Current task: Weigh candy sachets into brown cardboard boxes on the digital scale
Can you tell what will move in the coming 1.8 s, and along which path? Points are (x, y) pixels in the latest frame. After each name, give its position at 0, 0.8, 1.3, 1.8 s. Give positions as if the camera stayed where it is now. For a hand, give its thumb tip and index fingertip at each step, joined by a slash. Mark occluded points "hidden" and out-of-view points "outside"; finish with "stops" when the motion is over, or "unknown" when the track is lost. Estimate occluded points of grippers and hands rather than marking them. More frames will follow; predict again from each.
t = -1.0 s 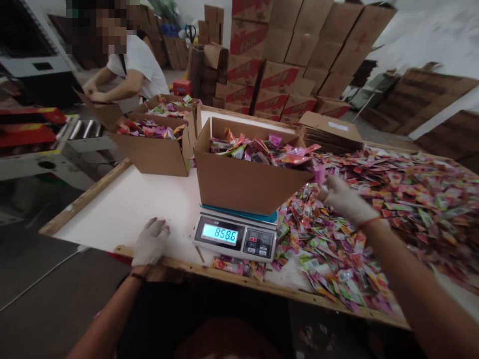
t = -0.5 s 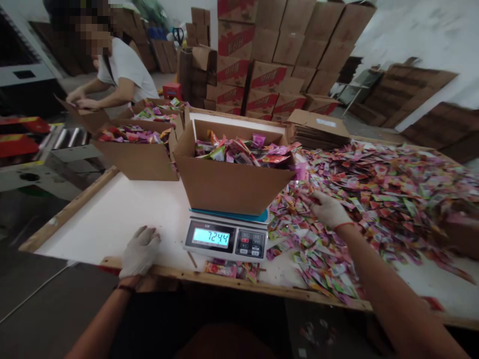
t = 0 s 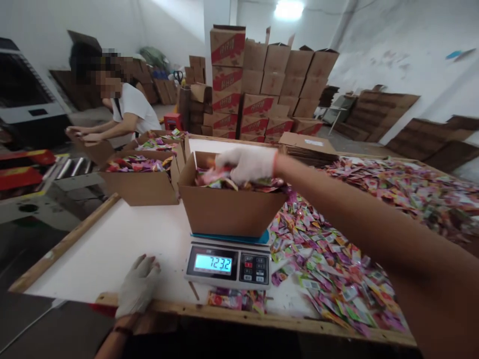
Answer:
handful of candy sachets: (216, 176) (227, 170) (227, 170) hidden
bunch of green and pink sachets: hidden (294, 255) (310, 123) (222, 168)
right hand: (227, 176)/(224, 173) (292, 263)/(285, 254) (304, 140)/(302, 138) (293, 250)/(293, 249)

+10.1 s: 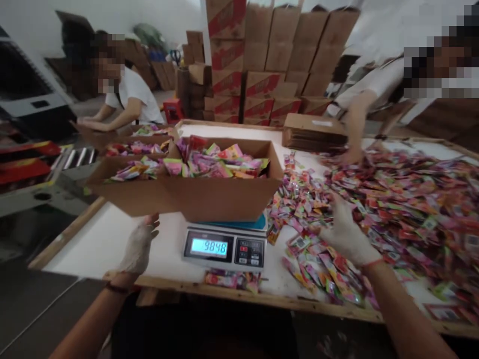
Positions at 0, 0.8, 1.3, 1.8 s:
left hand: (150, 216)/(156, 217) (155, 245)/(157, 248) (155, 245)/(156, 248) (155, 241)/(153, 241)

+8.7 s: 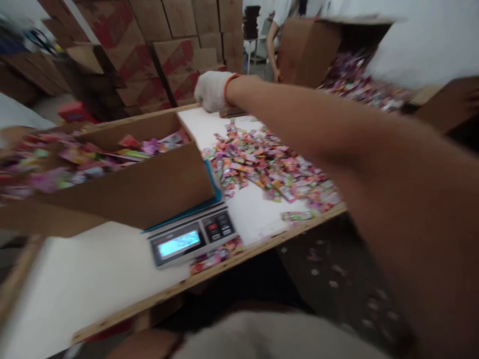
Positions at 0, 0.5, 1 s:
dark red candy sachet: hidden (270, 269) (131, 283)
right hand: (212, 103)/(213, 102) (262, 186)/(262, 177) (261, 141)/(251, 140)

